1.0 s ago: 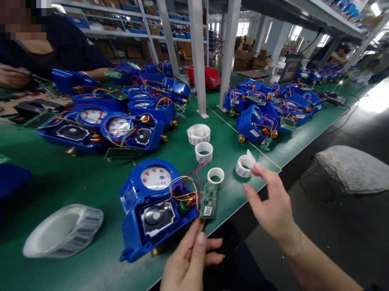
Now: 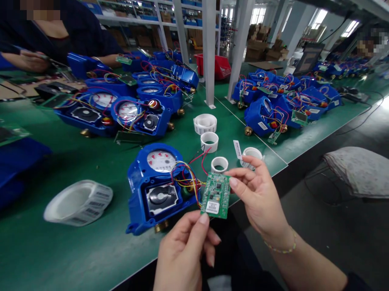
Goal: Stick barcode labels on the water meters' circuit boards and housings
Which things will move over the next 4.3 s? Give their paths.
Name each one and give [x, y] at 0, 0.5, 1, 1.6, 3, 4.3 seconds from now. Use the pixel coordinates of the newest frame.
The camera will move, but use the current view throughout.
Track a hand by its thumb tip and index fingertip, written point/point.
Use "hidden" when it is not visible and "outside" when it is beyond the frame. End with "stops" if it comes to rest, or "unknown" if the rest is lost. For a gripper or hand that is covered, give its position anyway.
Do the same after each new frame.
white barcode label: [238, 150] [235, 222] [221, 208] [221, 206] [197, 245] [138, 221]
blue water meter: [159, 184] [159, 184] [159, 184] [159, 184] [159, 184] [145, 190]
green wired circuit board: [216, 195] [221, 183] [222, 184] [222, 184] [219, 193] hidden
left hand: [210, 212]/[212, 222] [218, 205]/[221, 218] [216, 207]/[218, 209] [216, 208]/[215, 206] [160, 239]/[152, 202] [134, 210]/[113, 182]
right hand: [230, 180]/[242, 160] [244, 213]/[248, 221] [223, 205]/[238, 215] [223, 202]/[238, 214] [209, 239]/[209, 246] [151, 218]/[160, 224]

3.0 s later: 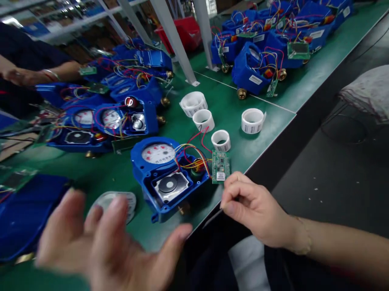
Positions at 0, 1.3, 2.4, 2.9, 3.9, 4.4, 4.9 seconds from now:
white barcode label: [213, 217] [141, 215] [127, 203] [131, 203] [124, 202] [124, 203] [114, 212]
blue water meter: [169, 174] [150, 185] [136, 194] [136, 193] [134, 192] [134, 193] [142, 189]
left hand: [181, 221]/[150, 195] [150, 205]/[109, 189] [145, 209]/[97, 192] [142, 208]/[95, 192] [144, 209]/[97, 192] [143, 209]/[95, 193] [146, 206]/[101, 194]
right hand: [222, 210]/[225, 215] [152, 209]/[164, 212] [137, 192]/[144, 199] [140, 191]/[147, 201] [135, 190]/[138, 199] [136, 187]/[139, 199] [133, 203]/[137, 216]

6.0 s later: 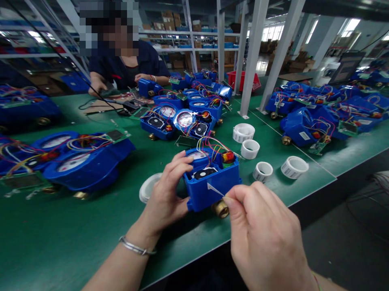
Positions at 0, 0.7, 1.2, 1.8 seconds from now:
white barcode label: [215, 190] [207, 175] [204, 175] [203, 174]
blue water meter: [210, 178] [200, 175] stops
left hand: [201, 193]/[194, 168] [197, 190]/[185, 163] stops
right hand: [234, 199]/[229, 210] [222, 168]/[220, 177] [218, 167]/[217, 175] [217, 166]/[216, 176]

